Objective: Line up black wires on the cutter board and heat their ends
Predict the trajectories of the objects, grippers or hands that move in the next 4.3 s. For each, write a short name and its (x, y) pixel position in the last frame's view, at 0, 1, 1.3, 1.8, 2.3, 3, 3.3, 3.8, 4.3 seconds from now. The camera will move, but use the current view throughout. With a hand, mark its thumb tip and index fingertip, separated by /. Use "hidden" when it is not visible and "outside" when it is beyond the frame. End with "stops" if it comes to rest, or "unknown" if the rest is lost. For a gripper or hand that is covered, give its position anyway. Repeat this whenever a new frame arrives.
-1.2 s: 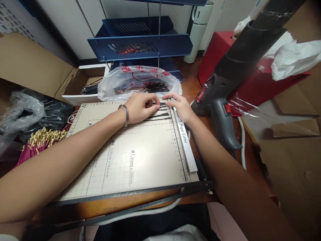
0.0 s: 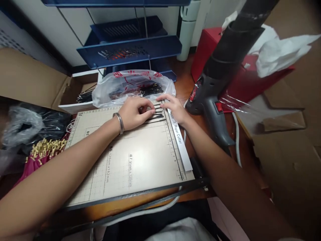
right hand: (161, 105)/(157, 102) (163, 106)/(157, 102) (163, 108)/(157, 101) (163, 109)/(157, 101) (163, 112)/(156, 100) stops

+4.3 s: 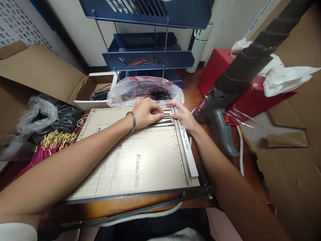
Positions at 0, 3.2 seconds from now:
left hand: (164, 115)/(162, 116) (160, 135)/(160, 112)
right hand: (171, 116)/(166, 106) (189, 146)/(198, 101)

